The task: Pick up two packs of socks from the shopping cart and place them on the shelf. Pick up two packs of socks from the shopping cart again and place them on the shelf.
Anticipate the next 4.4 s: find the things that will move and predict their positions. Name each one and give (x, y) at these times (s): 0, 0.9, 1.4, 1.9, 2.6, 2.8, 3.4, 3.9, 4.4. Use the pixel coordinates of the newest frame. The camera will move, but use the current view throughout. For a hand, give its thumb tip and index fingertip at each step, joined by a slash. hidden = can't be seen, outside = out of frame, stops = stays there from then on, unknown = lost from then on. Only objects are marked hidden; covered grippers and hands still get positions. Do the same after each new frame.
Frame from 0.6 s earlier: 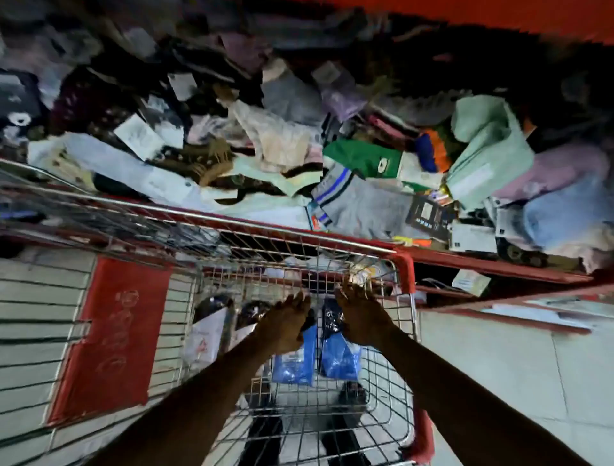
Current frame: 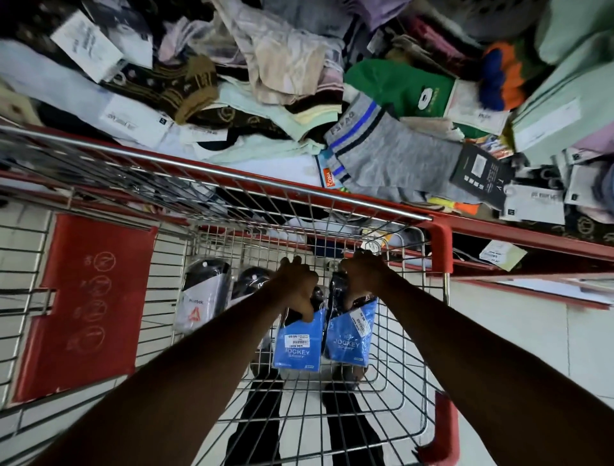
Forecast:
blue Jockey sock pack: (299, 334) (260, 321) hidden hidden hidden hidden hidden hidden hidden
blue Jockey sock pack: (350, 322) (359, 302) hidden hidden hidden hidden hidden hidden hidden
left hand: (309, 321)/(306, 294) (262, 322)/(267, 247) unknown
right hand: (344, 312)/(347, 280) (357, 293)/(369, 206) unknown

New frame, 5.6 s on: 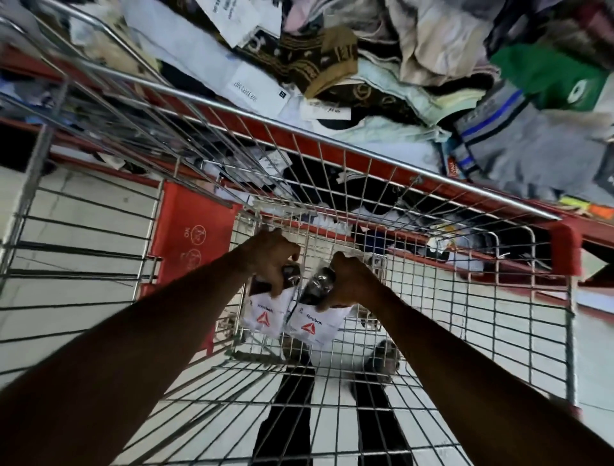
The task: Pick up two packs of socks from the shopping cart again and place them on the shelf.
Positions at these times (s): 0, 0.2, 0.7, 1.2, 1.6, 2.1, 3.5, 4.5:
grey and black Reebok sock pack: (271, 300) (279, 302) (388, 227) hidden hidden hidden hidden hidden
grey and black Reebok sock pack: (318, 309) (329, 305) outside hidden hidden hidden hidden hidden
left hand: (280, 298)/(291, 262) (284, 308)/(288, 276) (336, 221)/(370, 120) unknown
right hand: (314, 311)/(335, 270) (324, 309)/(344, 259) (543, 228)/(598, 104) unknown

